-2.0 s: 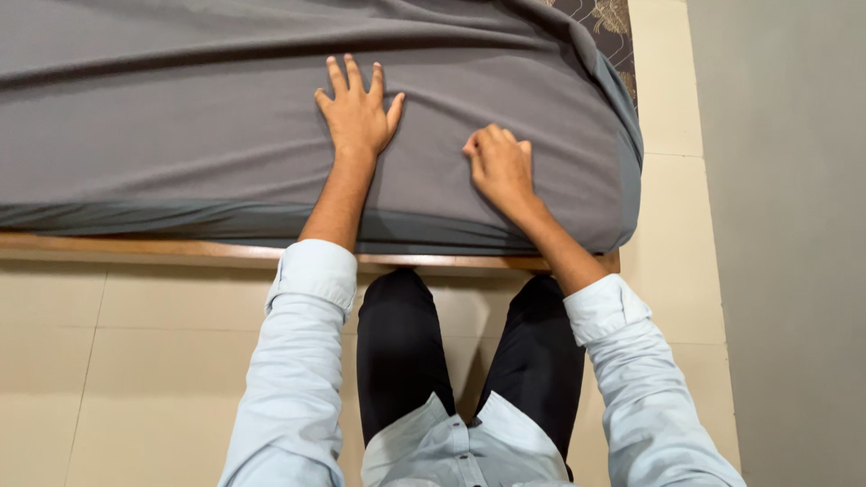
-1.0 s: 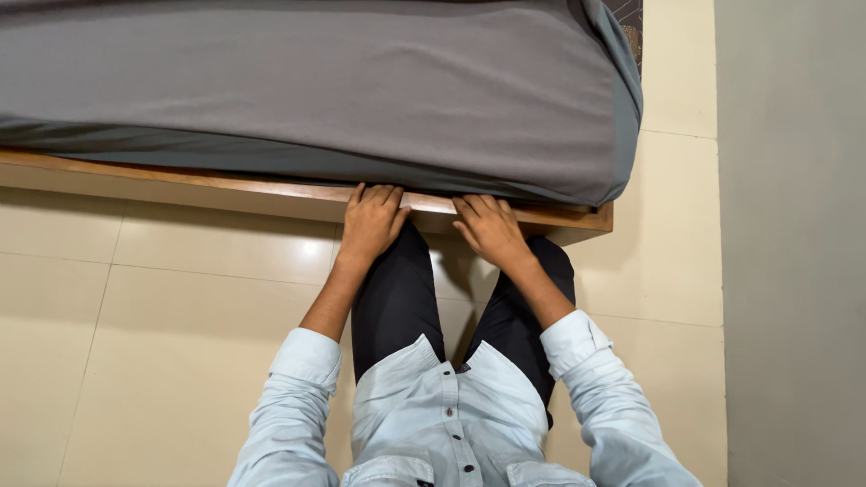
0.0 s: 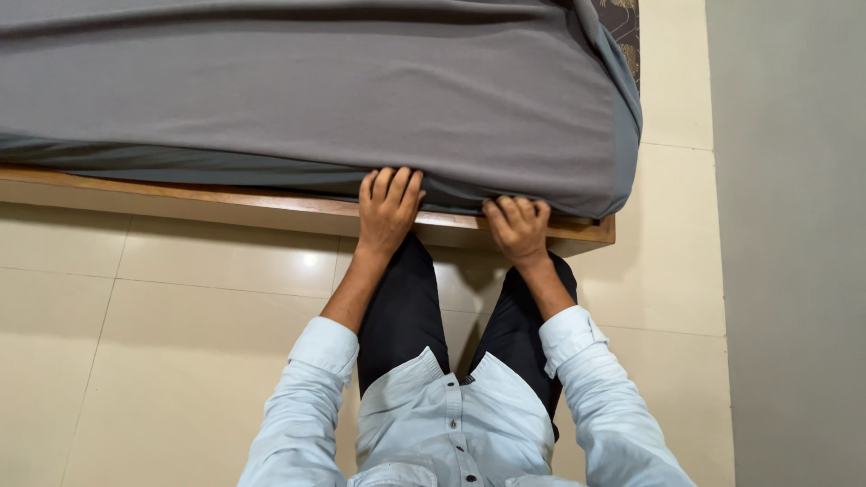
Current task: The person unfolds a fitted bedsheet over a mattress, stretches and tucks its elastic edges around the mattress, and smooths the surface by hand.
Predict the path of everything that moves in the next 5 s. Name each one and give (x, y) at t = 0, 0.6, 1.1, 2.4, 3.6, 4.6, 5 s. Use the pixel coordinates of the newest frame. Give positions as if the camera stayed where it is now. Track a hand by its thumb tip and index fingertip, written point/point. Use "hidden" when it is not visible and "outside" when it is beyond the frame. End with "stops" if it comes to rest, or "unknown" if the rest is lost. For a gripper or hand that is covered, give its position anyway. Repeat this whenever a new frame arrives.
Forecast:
gray fitted bedsheet: (325, 97) (366, 94) (380, 88) (378, 80) (392, 76) (383, 64) (357, 72)
left hand: (424, 189)/(418, 171) (482, 168)/(474, 137) (493, 162)/(489, 158) (471, 81)/(470, 75) (474, 82)/(476, 72) (482, 84)/(483, 62) (449, 77)/(450, 48)
right hand: (490, 209)/(490, 198) (615, 171)/(627, 176) (608, 159)/(615, 165) (663, 87)/(657, 93) (625, 81)/(618, 91) (633, 82)/(642, 65) (560, 76)/(572, 42)

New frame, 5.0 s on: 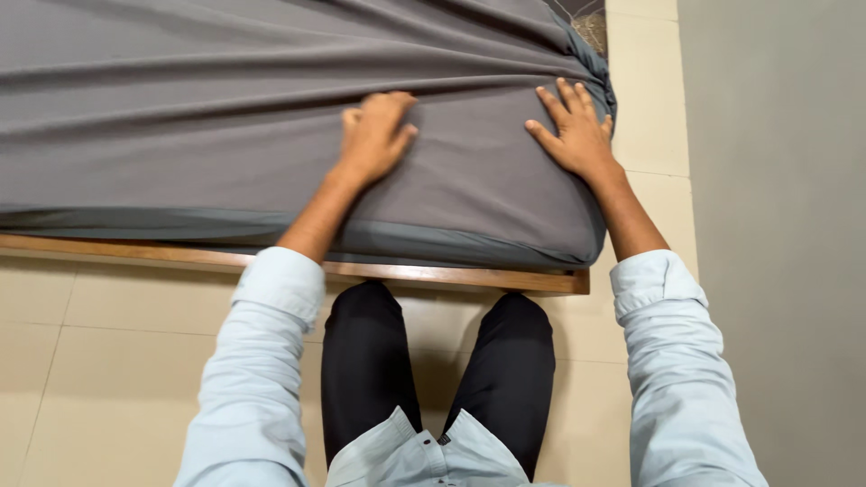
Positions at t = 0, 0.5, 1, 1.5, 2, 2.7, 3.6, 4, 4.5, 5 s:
gray fitted bedsheet: (309, 124) (310, 114) (318, 106) (308, 125) (325, 135) (310, 149) (273, 155) (264, 160) (294, 149) (280, 149)
left hand: (409, 129)/(409, 99) (282, 60)/(281, 48) (288, 33)/(288, 10) (368, 139)/(363, 95) (371, 138)/(365, 94) (368, 181)/(360, 177) (350, 282)/(325, 258) (361, 274)/(345, 263) (441, 259)/(444, 218) (463, 259)/(456, 197)
right hand: (526, 128)/(539, 90) (544, 72)/(552, 52) (564, 56)/(566, 56) (564, 47)/(574, 45) (579, 205)/(604, 210) (610, 180)/(615, 187) (402, 299)/(415, 263) (451, 273)/(459, 256) (590, 214)/(599, 222) (609, 185)/(605, 193)

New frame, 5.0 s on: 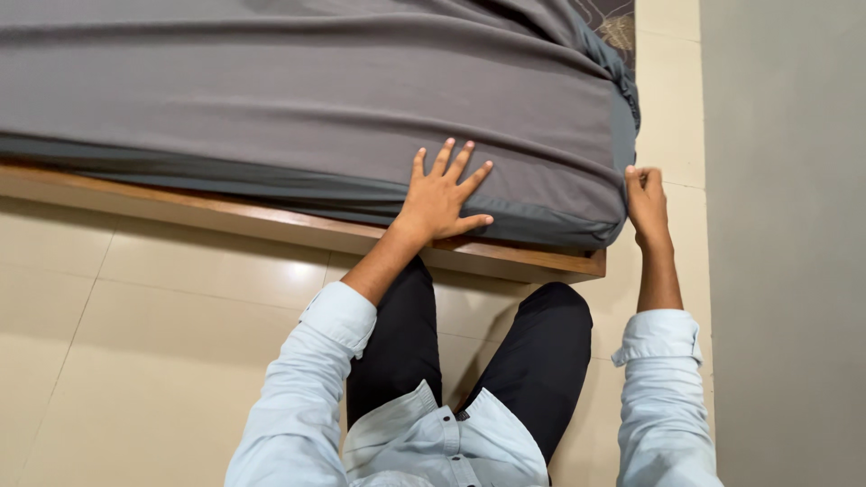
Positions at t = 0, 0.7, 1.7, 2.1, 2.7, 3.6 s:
gray fitted bedsheet: (332, 108) (340, 108) (337, 97) (353, 103) (325, 104) (325, 97)
left hand: (491, 219)/(489, 162) (487, 215)/(483, 161) (477, 168)/(479, 124) (497, 119)/(499, 86) (336, 90)/(317, 48) (342, 64)/(337, 61)
right hand: (630, 168)/(625, 177) (643, 156)/(637, 168) (627, 85)/(634, 84) (643, 75)/(653, 68) (578, 62)/(581, 58) (574, 65)/(580, 57)

